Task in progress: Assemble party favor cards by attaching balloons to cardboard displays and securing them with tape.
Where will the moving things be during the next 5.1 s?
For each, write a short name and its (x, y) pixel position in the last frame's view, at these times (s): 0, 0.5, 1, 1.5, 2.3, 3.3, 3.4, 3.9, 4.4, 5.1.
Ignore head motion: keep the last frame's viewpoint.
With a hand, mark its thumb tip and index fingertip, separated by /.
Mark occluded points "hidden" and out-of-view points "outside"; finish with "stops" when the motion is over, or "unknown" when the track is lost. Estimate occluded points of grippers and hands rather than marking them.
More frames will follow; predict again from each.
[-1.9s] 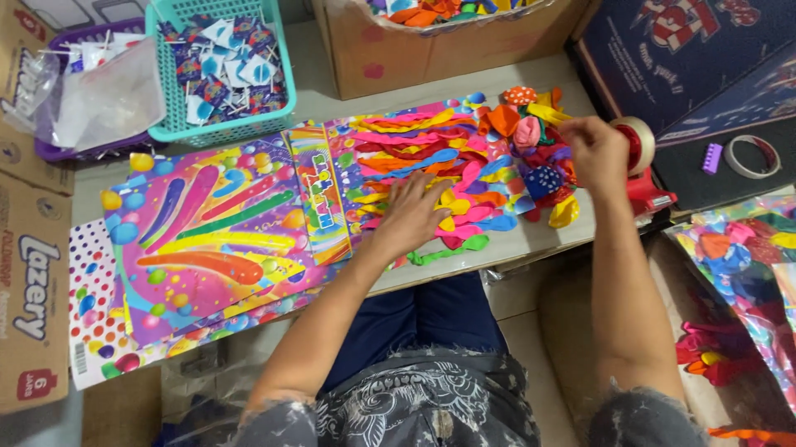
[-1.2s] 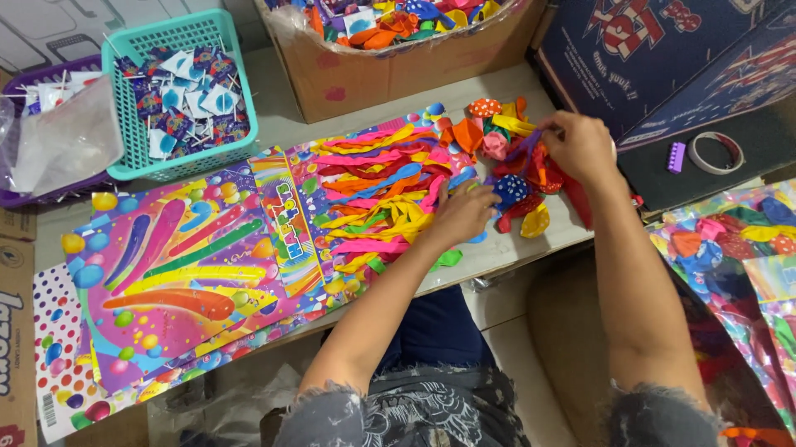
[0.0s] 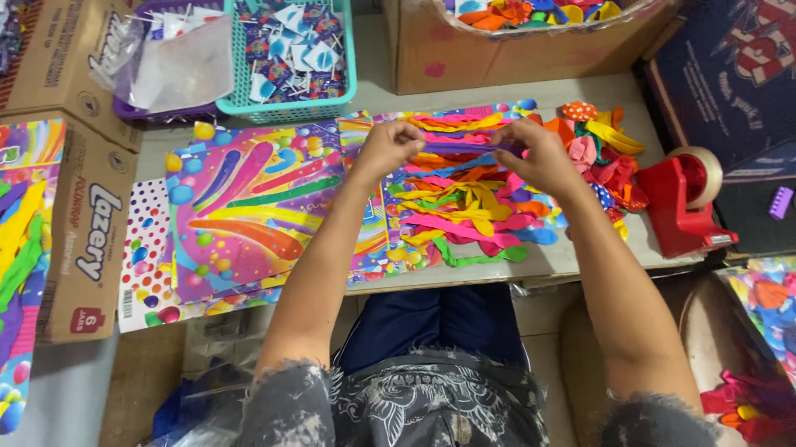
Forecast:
Happy Toys header card flap: (368, 205) (360, 192) (359, 183) (363, 174) stops
long purple balloon: (458, 142) (447, 155) (442, 176) (452, 177) (456, 180) (447, 170) stops
round orange balloon: (560, 130) (560, 130) (560, 130) (560, 130) (560, 130) (560, 130) (560, 130) (560, 130) (563, 115) hidden
round yellow balloon: (614, 137) (614, 137) (614, 137) (614, 137) (614, 137) (614, 137) (614, 137) (614, 137) (606, 129) (644, 140)
left hand: (424, 144)/(424, 136) (364, 154)/(361, 137) (352, 153)/(330, 130) (355, 155)/(351, 122) (358, 152)/(356, 120) (351, 157)/(337, 119) (358, 156)/(348, 115) (517, 158)/(528, 128) (573, 146)/(581, 122) (598, 136)/(608, 118)
right hand: (498, 157)/(494, 141) (408, 167)/(401, 162) (400, 169)/(396, 164) (395, 170)/(391, 163) (401, 174)/(398, 152) (413, 168)/(404, 150) (441, 154)/(433, 138) (664, 116)/(648, 105) (605, 146)/(610, 121) (644, 120)/(644, 116)

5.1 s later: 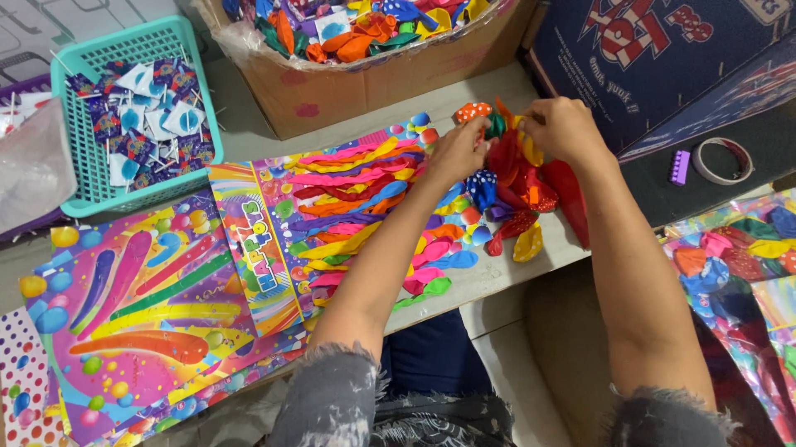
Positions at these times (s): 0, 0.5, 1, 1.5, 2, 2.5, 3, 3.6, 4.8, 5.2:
long orange balloon: (506, 118) (504, 110) (507, 129) (524, 118) (479, 115) (390, 177) (373, 196) (337, 219) (338, 211) (341, 213)
round yellow balloon: (529, 145) (518, 139) (499, 137) (507, 159) stops
left hand: (487, 147)/(492, 126) (475, 143)/(481, 120) (484, 179)/(488, 158) (477, 158)/(473, 145) (465, 155)/(460, 143) (355, 174)/(350, 163) (278, 187)/(268, 158) (248, 178)/(247, 168) stops
right hand: (524, 125)/(524, 119) (517, 114)/(515, 104) (508, 134)/(507, 131) (524, 88)/(519, 68) (488, 73)/(476, 46) (437, 146)/(429, 130) (311, 194)/(302, 188) (269, 230)/(259, 222) (273, 228)/(261, 214) (274, 226)/(266, 211)

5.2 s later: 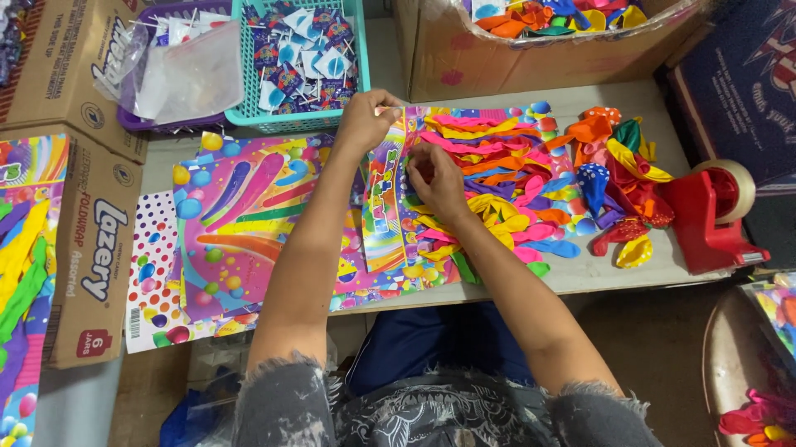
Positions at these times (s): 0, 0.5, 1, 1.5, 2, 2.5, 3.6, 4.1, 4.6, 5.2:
long orange balloon: hidden hidden hidden hidden hidden (647, 206) (649, 136) (611, 125) (604, 145) (619, 196)
blue polka-dot balloon: (592, 185) (592, 185) (592, 185) (592, 185) (592, 185) (592, 185) (592, 185) (592, 185) (592, 185) (588, 148)
left hand: (400, 117)/(404, 112) (402, 113)/(407, 109) (401, 116)/(405, 111) (374, 131)/(363, 88) (456, 145)/(468, 120) (613, 210)/(628, 189) (643, 153)/(664, 137) (577, 108)/(584, 102) (540, 129)/(548, 131) (593, 145)/(604, 130)
right hand: (409, 169)/(410, 151) (409, 172)/(410, 154) (407, 177)/(408, 156) (410, 171)/(408, 157) (601, 146)/(596, 136) (673, 206)/(662, 200) (678, 120)/(681, 105) (650, 140)/(646, 125) (669, 157)/(659, 153) (646, 141)/(655, 133)

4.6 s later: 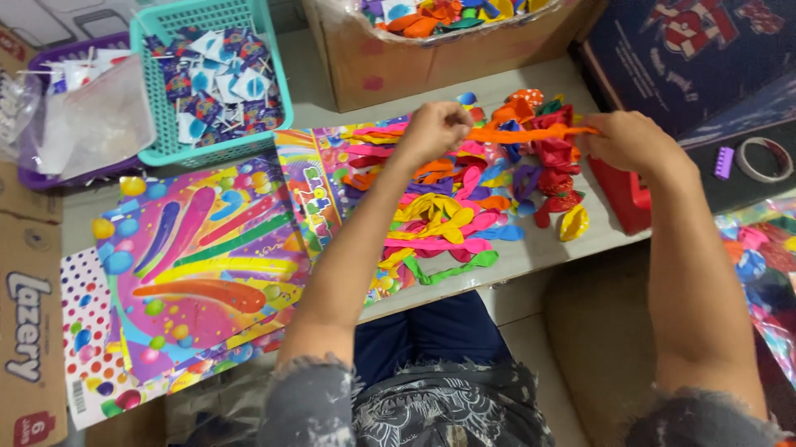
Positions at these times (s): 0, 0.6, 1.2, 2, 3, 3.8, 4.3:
Happy Toys header card flap: (310, 201) (310, 201) (310, 201) (318, 224) (315, 217) (317, 214) (321, 213)
long orange balloon: (529, 133) (554, 177) stops
long red balloon: hidden (555, 125) (539, 94) (418, 158) (408, 173) (409, 174) (416, 171)
left hand: (464, 128)/(471, 129) (518, 135)/(526, 118) (531, 110)/(512, 85) (331, 144)/(326, 131) (312, 161)/(299, 143) (309, 160)/(294, 141) (308, 165)/(290, 137)
right hand: (586, 138)/(577, 134) (569, 122)/(576, 112) (547, 96)/(544, 86) (351, 169)/(350, 158) (339, 171)/(337, 164) (339, 171)/(340, 157) (343, 173)/(341, 153)

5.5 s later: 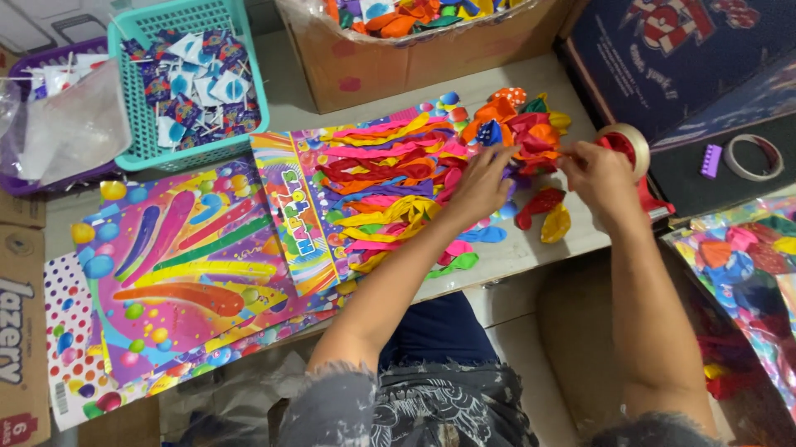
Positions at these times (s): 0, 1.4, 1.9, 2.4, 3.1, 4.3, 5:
long orange balloon: (541, 155) (401, 164) (391, 165) (386, 168) (381, 169) hidden hidden
blue polka-dot balloon: (489, 133) (489, 133) (489, 133) (489, 133) (489, 133) (489, 134) (502, 89)
round pink balloon: hidden (495, 144) (495, 144) (495, 144) (495, 144) hidden (532, 138)
round dark green balloon: (535, 106) (535, 106) (535, 106) (535, 106) (535, 106) (535, 106) (523, 160)
left hand: (510, 184)/(520, 148) (279, 154)/(271, 123) (280, 140)/(251, 106) (271, 143)/(259, 112) (273, 142)/(263, 112) (479, 168)/(493, 155) (490, 122)/(510, 101)
right hand: (560, 161)/(560, 152) (337, 168)/(331, 156) (322, 151)/(319, 145) (315, 156)/(312, 152) (313, 160)/(314, 139) (528, 140)/(523, 126) (549, 144)/(551, 125)

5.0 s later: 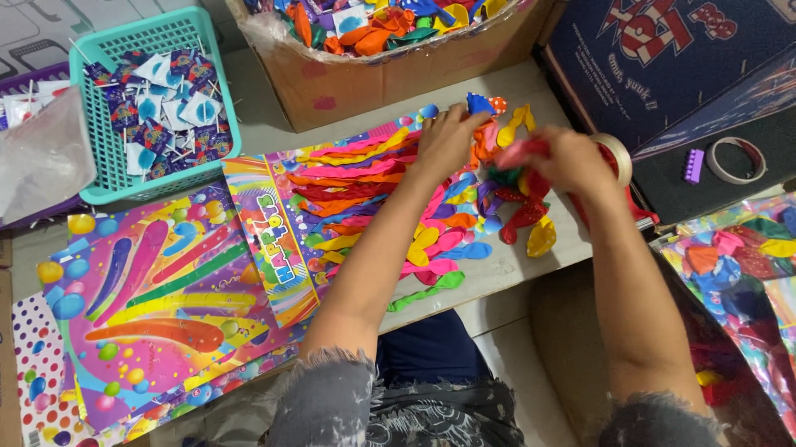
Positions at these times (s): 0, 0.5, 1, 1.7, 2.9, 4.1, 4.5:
long purple balloon: (488, 199) (488, 199) (488, 199) hidden (487, 200) (314, 182) (317, 175)
blue polka-dot balloon: (479, 106) (442, 121) stops
round pink balloon: (512, 154) (509, 163) (481, 140) stops
round dark green balloon: (505, 176) (501, 183) (496, 192) (502, 192) (513, 178) stops
round orange balloon: (481, 140) (472, 119) stops
left hand: (470, 138)/(488, 116) (475, 157)/(482, 148) (473, 141)/(484, 125) (494, 210)/(511, 178) (493, 197)/(503, 177) (319, 187)/(313, 174) (233, 189)/(202, 166)
right hand: (530, 160)/(531, 140) (521, 171)/(515, 161) (544, 147)/(536, 133) (514, 211)/(517, 196) (535, 212)/(532, 205) (316, 204)/(320, 187) (293, 188)/(290, 177)

